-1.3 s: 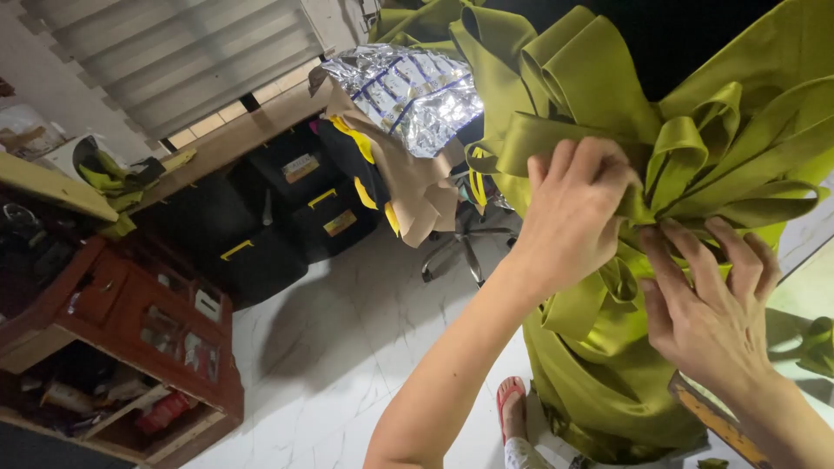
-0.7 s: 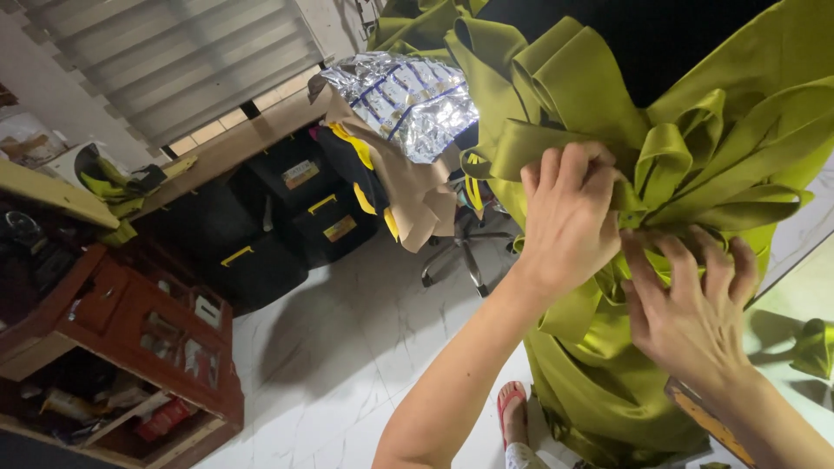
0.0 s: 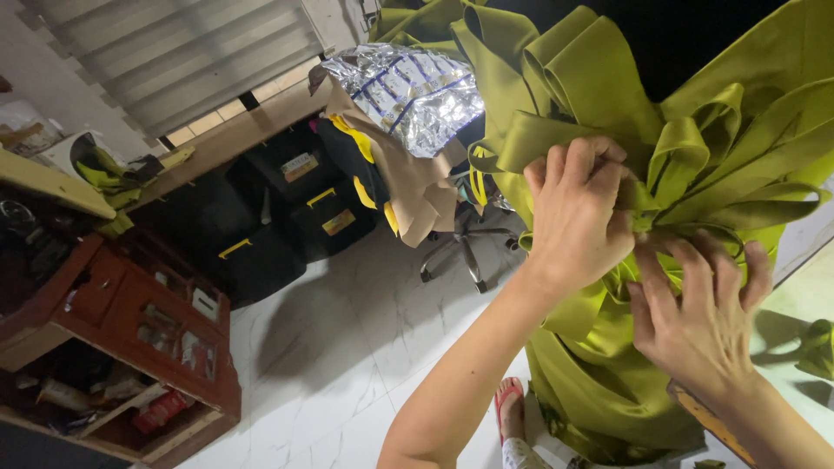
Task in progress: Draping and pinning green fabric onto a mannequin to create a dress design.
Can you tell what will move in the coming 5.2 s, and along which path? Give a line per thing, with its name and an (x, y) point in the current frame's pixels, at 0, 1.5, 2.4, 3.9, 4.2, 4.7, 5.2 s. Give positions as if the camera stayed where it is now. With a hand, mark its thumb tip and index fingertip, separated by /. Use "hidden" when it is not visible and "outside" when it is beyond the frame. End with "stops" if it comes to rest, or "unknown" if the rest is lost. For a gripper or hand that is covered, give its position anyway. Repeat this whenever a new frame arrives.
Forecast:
left hand: (608, 207)/(617, 193) (630, 275)/(637, 242) (646, 279)/(640, 231) (619, 276)/(630, 250) (627, 278)/(639, 240) (631, 276)/(646, 236) (641, 277)/(644, 232)
right hand: (643, 276)/(641, 243) (661, 232)/(623, 215) (653, 222)/(651, 232) (694, 231)/(690, 224) (684, 226)/(686, 217) (700, 226)/(687, 221) (731, 192)/(727, 206)

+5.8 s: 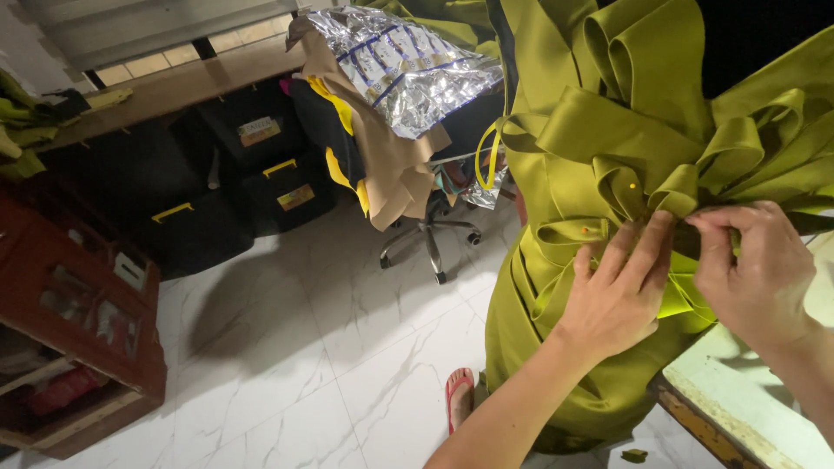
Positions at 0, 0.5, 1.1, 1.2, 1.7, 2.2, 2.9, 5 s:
left hand: (647, 270)/(667, 230) (671, 188)/(717, 193) (673, 184)/(684, 198) (672, 180)/(683, 197) (667, 183)/(679, 193) (669, 180)/(686, 188) (668, 173)/(686, 185) (697, 198)/(623, 147)
right hand: (702, 213)/(712, 216) (713, 214)/(726, 218) (722, 211)/(723, 221) (721, 211)/(725, 219) (719, 215)/(720, 228) (729, 227)/(719, 224) (725, 205)/(716, 229) (762, 334)/(765, 300)

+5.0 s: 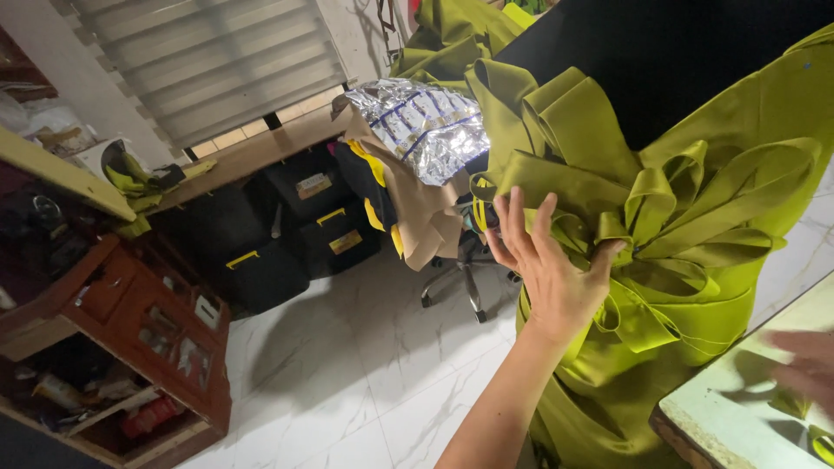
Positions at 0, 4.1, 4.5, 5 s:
left hand: (623, 235)/(550, 196) outside (579, 279)/(571, 256) (587, 231)/(601, 217)
right hand: (769, 368)/(769, 332) (648, 326)/(624, 264) stops

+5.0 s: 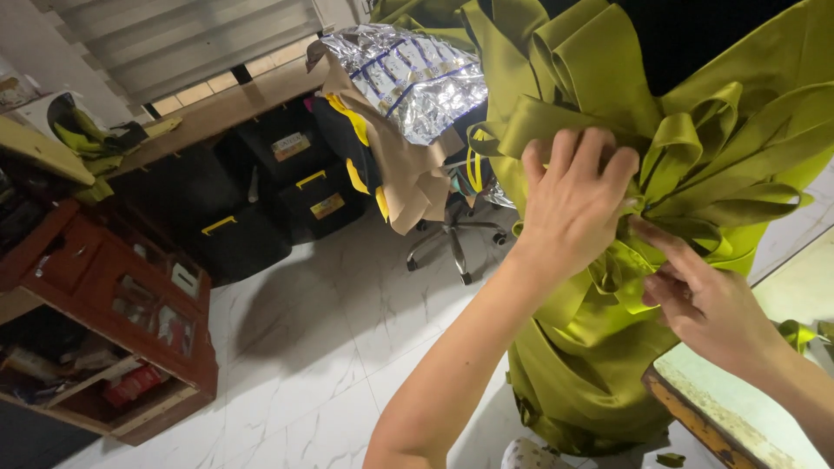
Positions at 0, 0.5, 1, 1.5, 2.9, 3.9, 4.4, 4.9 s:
right hand: (657, 287)/(636, 224) (664, 208)/(660, 203) (660, 200)/(662, 208) (786, 53)/(754, 36) (802, 70)/(815, 27) (677, 191)/(673, 192) (682, 191)/(671, 195) (684, 199)/(670, 200)

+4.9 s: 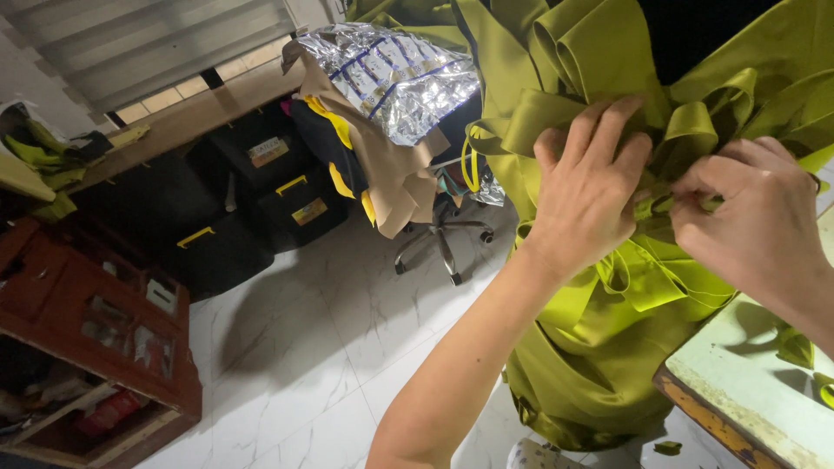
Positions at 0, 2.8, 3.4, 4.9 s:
small green fabric loop: (650, 203) (641, 183) stops
left hand: (610, 187)/(629, 159) (641, 214)/(642, 233) (644, 217)/(647, 221) (622, 208)/(650, 211)
right hand: (695, 195)/(681, 197) (797, 375)/(782, 395) (686, 236)/(677, 236) (638, 277)/(644, 274)

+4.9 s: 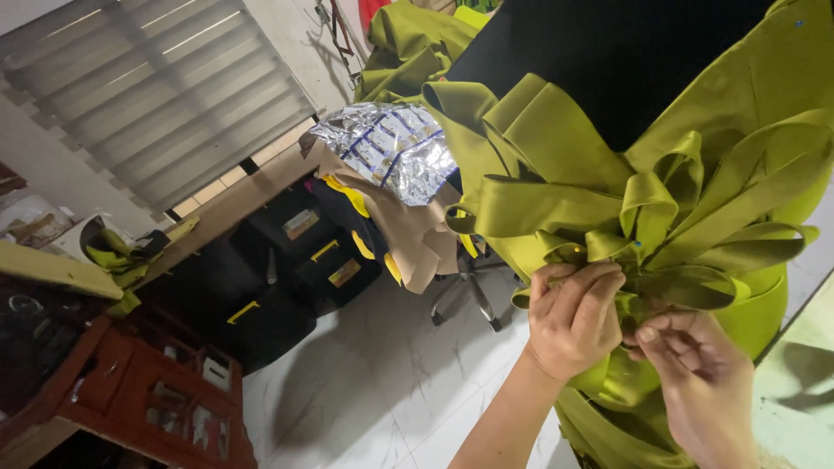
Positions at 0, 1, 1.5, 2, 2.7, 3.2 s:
left hand: (593, 277)/(618, 280) (609, 291)/(622, 285) (599, 291)/(620, 285) (605, 289)/(621, 284) (616, 280)/(623, 284) (611, 284)/(620, 289)
right hand: (639, 335)/(645, 331) (672, 287)/(653, 286) (668, 282)/(654, 282) (666, 283)/(652, 281) (653, 280)/(654, 275) (662, 279)/(650, 266)

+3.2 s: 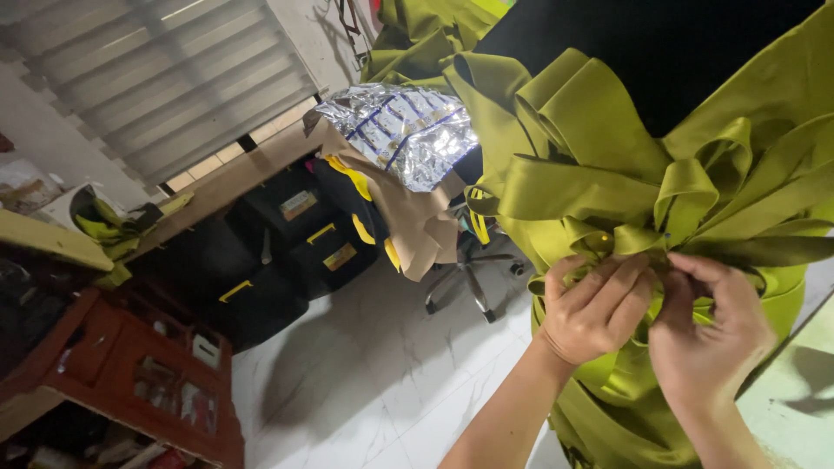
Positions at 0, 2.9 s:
right hand: (686, 274)/(675, 260) (762, 281)/(744, 280)

